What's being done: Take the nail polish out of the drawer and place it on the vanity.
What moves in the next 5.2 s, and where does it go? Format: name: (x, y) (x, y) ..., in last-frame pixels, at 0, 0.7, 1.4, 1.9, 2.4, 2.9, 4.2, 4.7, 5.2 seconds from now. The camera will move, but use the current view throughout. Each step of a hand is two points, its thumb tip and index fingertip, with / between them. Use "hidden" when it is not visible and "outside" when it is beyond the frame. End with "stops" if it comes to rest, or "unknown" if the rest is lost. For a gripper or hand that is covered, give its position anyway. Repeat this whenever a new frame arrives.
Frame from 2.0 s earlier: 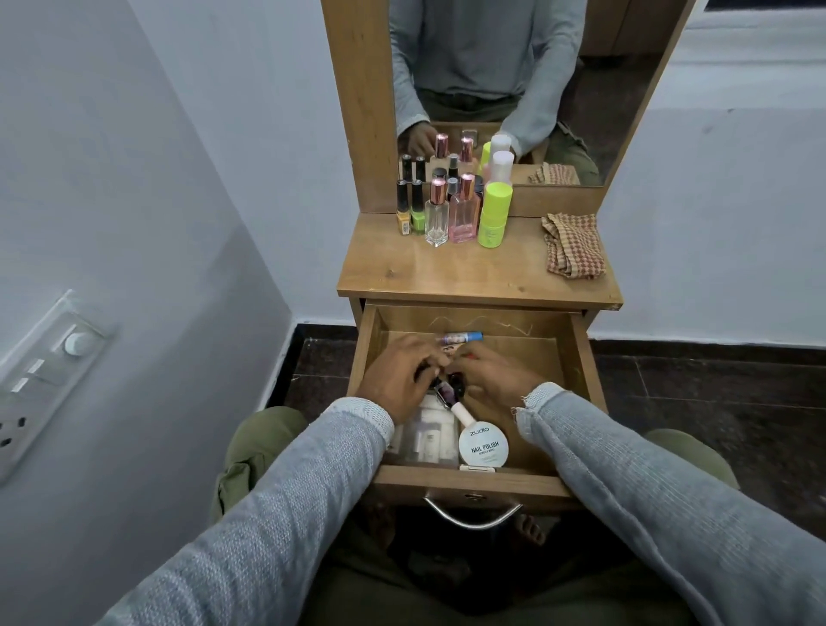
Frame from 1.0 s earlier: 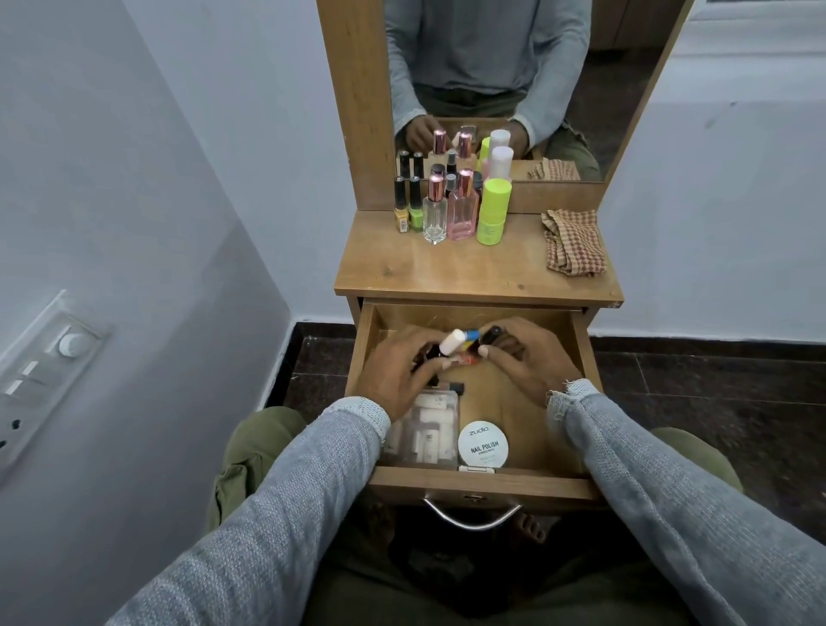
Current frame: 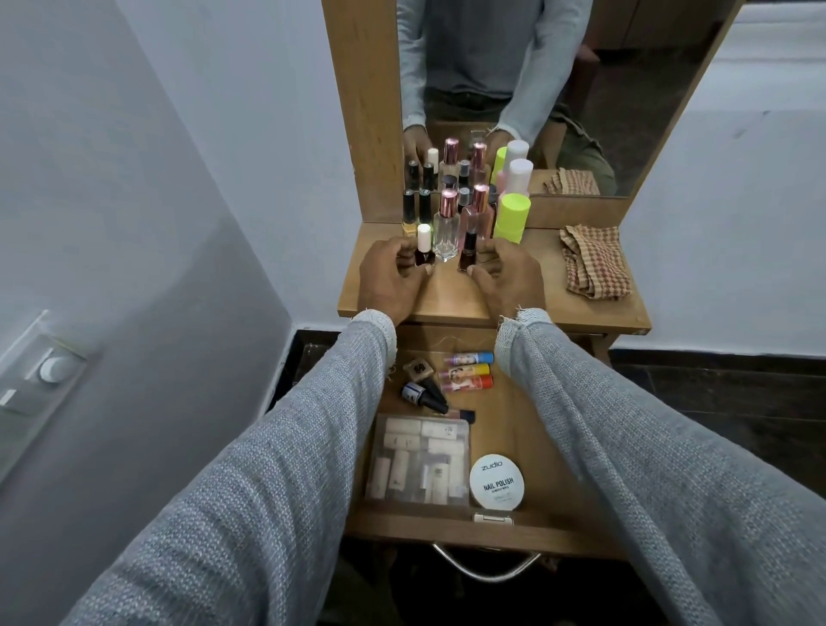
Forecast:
round white nail polish remover tub: (497, 481) (497, 481) (497, 481) (497, 481) (505, 452) (438, 339) (378, 279) stops
square beige nail polish bottle: (418, 370) (418, 370) (418, 370) (418, 370) (418, 370) (418, 370) (418, 370) (430, 377) (442, 384)
left hand: (429, 266)/(416, 244) (435, 252)/(416, 236) (428, 304)/(418, 270) (428, 364)/(432, 319) (506, 479)/(509, 416) (447, 366)/(432, 312) (407, 371)/(415, 350) (417, 390)/(430, 367) (410, 389)/(425, 368)
right hand: (472, 269)/(475, 248) (466, 265)/(470, 248) (487, 343)/(486, 316) (494, 460)/(487, 410) (534, 411)/(521, 397) (510, 405)/(506, 386) (471, 401)/(469, 397) (437, 398)/(443, 408) (447, 382)/(454, 390)

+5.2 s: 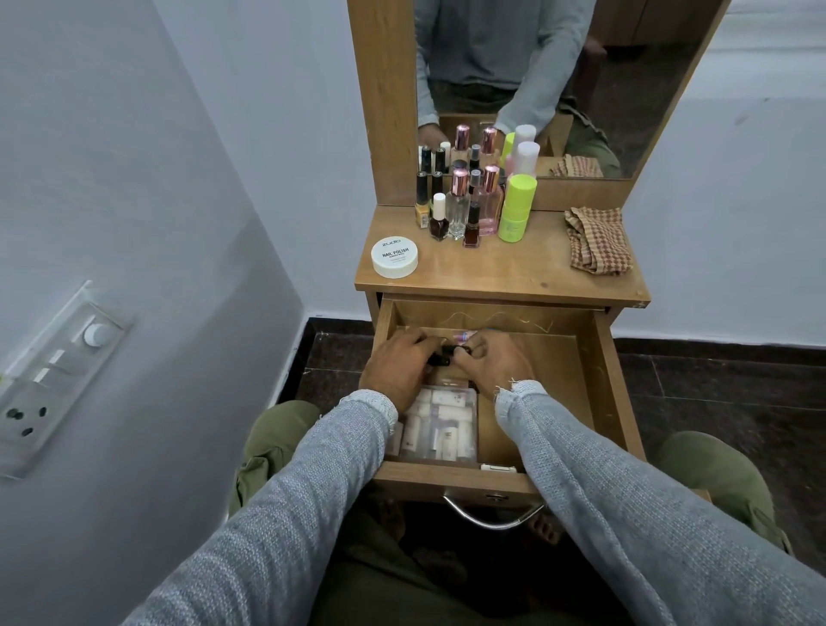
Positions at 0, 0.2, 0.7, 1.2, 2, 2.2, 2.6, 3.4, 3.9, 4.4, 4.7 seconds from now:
black nail polish bottle with blue-white label: (438, 358) (434, 351) (449, 291) (460, 243) (460, 240) stops
square beige nail polish bottle: (453, 354) (456, 360) (502, 265) (500, 251) (498, 234) stops
left hand: (423, 359)/(436, 340) (431, 358)/(438, 344) (453, 300)/(448, 287) (463, 251)/(455, 233) (459, 254)/(451, 242) (456, 251)/(451, 240) (459, 248)/(447, 235) (460, 263)/(443, 234) (433, 331)/(442, 311) (414, 364)/(418, 346) (406, 349)/(410, 338)
right hand: (457, 352)/(464, 359) (464, 349)/(473, 350) (517, 238)/(521, 235) (506, 223)/(512, 221) (489, 254)/(504, 242) (491, 250)/(502, 240) (492, 250)/(505, 238) (502, 252)/(516, 244) (494, 360)/(501, 375) (449, 411)/(466, 418) (448, 413)/(466, 410)

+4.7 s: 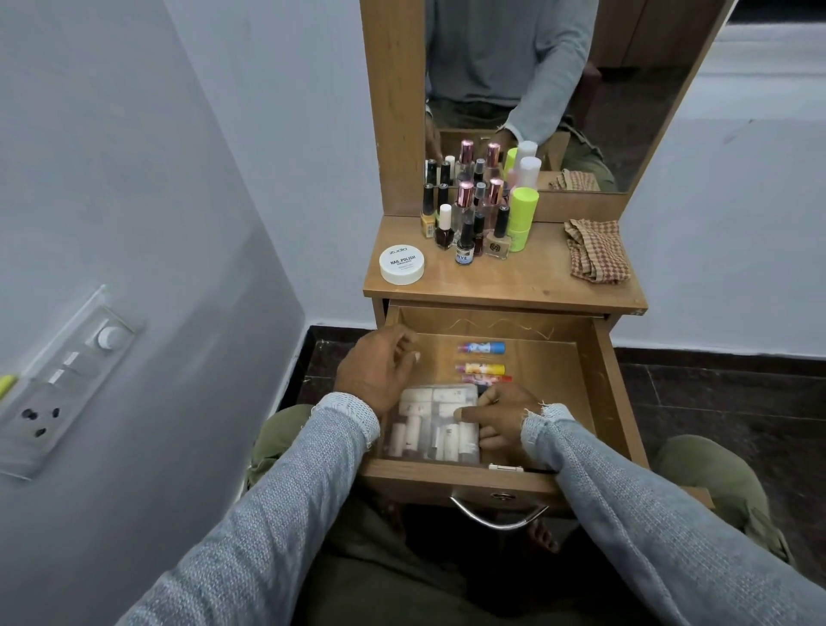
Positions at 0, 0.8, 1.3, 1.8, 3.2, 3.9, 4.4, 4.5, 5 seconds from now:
round white nail polish remover tub: (401, 263) (400, 259) (364, 220) (376, 261) (384, 246) (391, 238) stops
clear plastic box of false nails: (435, 422) (455, 345) (403, 270) (400, 258) (398, 248) stops
left hand: (413, 354)/(416, 343) (415, 277)/(394, 239) (386, 234)/(353, 199) (401, 279)/(365, 236) (395, 273)/(362, 225) (400, 253)/(371, 225) (403, 258)/(362, 217) (402, 261)/(359, 219) (449, 332)/(449, 318)
right hand: (454, 417)/(472, 413) (485, 342)/(493, 319) (409, 275)/(444, 267) (403, 284)/(427, 270) (421, 278)/(429, 274) (422, 279)/(434, 272) (424, 278)/(436, 277) (425, 283)/(440, 287) (521, 359)/(519, 353)

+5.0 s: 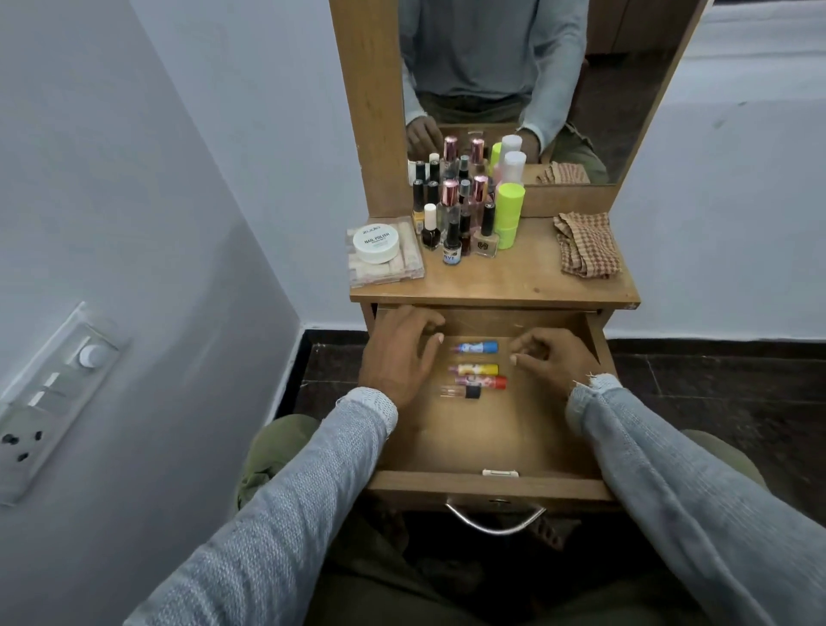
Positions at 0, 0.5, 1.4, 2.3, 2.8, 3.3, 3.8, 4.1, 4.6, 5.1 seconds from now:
red lip balm tube: (483, 382) (483, 382) (540, 310) (532, 254) (534, 253) stops
peach lip gloss with black cap: (461, 391) (462, 393) (480, 348) (515, 259) stops
yellow lip balm tube: (475, 369) (475, 369) (475, 369) (475, 369) (475, 369) (475, 369) (467, 463) (466, 438) (467, 409) (457, 351)
left hand: (438, 336)/(438, 321) (447, 384)/(446, 376) (473, 357)/(465, 358) (514, 274)/(505, 272) (517, 269)/(508, 270) (491, 321)/(497, 296) (450, 394)/(460, 392) (455, 404)/(458, 400) (449, 413)/(451, 404) (438, 360)/(441, 348)
right hand: (513, 360)/(511, 354) (504, 390)/(501, 374) (544, 320)/(564, 313) (530, 270)/(536, 264) (535, 267)/(542, 257) (529, 301)/(540, 292) (492, 454)/(492, 447) (488, 439)/(486, 423) (482, 381)/(485, 371) (501, 365)/(491, 353)

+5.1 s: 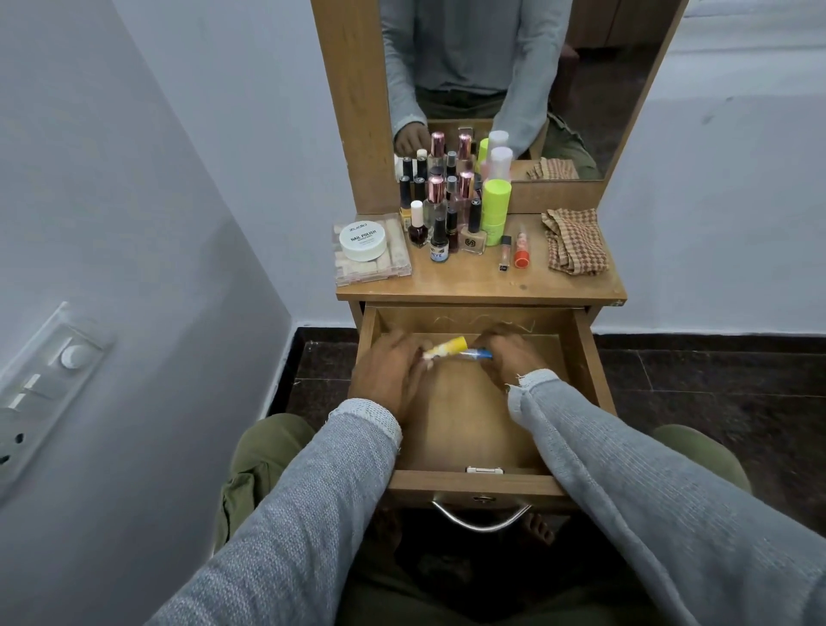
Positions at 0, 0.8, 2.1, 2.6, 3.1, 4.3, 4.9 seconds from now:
peach lip gloss with black cap: (505, 253) (505, 253) (505, 253) (498, 268) (481, 278) (472, 277) (473, 276)
yellow lip balm tube: (445, 348) (464, 261) stops
blue lip balm tube: (474, 354) (480, 295) (464, 269) stops
left hand: (425, 358)/(428, 346) (444, 277)/(442, 255) (452, 278)/(435, 254) (453, 273)/(437, 253) (438, 272)/(434, 257) (444, 292)/(427, 242) (444, 302)/(431, 256)
right hand: (489, 362)/(479, 350) (505, 307)/(497, 287) (500, 274)/(503, 255) (504, 283)/(496, 266) (489, 283)/(495, 266) (493, 274)/(507, 265) (547, 251)/(560, 216)

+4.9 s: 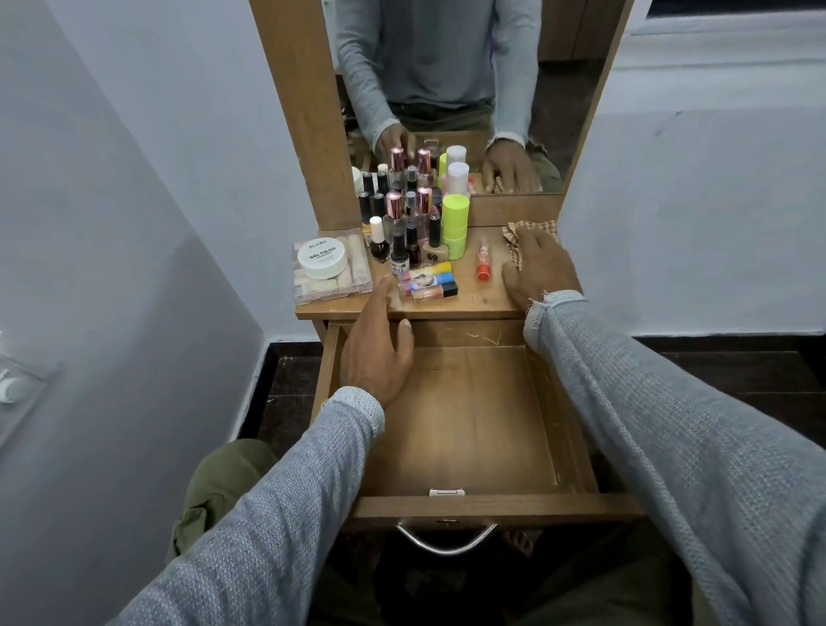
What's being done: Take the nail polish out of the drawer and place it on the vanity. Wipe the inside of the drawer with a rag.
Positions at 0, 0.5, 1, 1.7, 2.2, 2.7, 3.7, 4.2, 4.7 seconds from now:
checkered rag: (529, 239) (524, 247) (447, 357) (395, 375) (359, 356) (365, 359) (360, 353) (357, 443) (359, 442)
left hand: (405, 319)/(390, 273) (377, 345)/(384, 329) (321, 342)/(328, 329) (342, 352)/(346, 333) (333, 347)/(344, 330) (331, 352)/(344, 331) (327, 338)/(335, 351) (327, 336)/(337, 355) (324, 340)/(336, 362)
right hand: (509, 264)/(520, 229) (531, 262)/(529, 242) (465, 386)/(449, 356) (385, 395)/(400, 370) (361, 372)/(362, 359) (374, 382)/(371, 359) (358, 368)/(359, 355) (367, 446)/(350, 437) (371, 441)/(351, 429)

